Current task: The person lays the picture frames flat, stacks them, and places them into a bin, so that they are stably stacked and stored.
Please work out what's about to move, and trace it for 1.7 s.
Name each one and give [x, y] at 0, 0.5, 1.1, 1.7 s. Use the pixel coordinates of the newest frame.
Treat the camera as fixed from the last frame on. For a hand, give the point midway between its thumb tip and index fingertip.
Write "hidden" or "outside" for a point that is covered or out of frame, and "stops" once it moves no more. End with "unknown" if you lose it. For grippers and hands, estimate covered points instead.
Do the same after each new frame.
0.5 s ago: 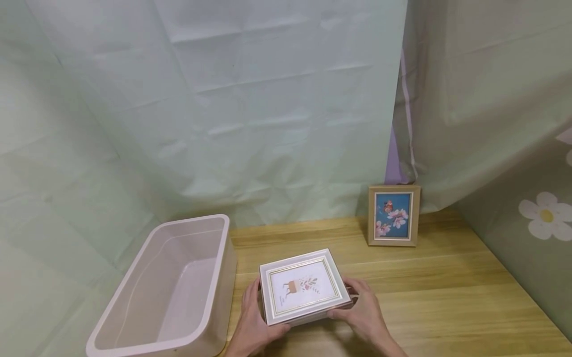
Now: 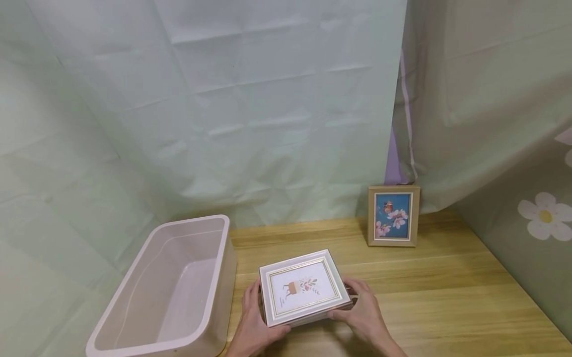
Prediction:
right hand: [324, 299] [332, 295] [380, 251] [402, 198]

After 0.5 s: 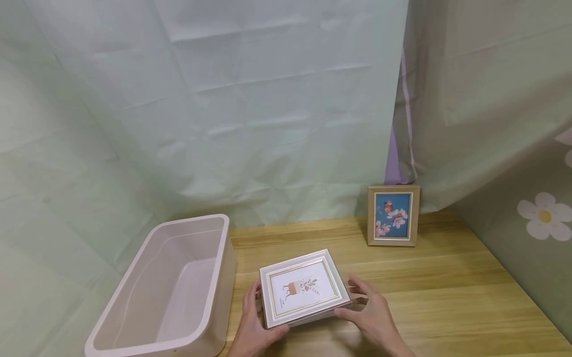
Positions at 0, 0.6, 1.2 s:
right hand: [332, 295] [380, 251] [402, 198]

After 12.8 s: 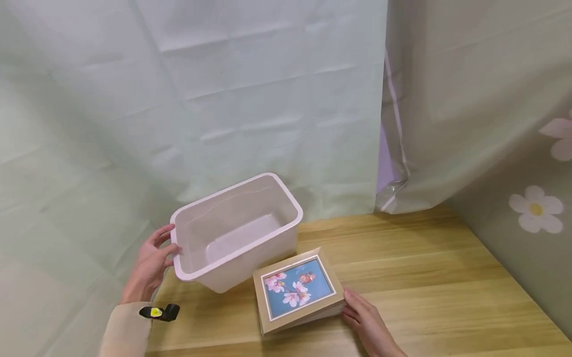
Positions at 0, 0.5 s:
white plastic bin: [237, 231] [269, 224]
left hand: [169, 237] [204, 219]

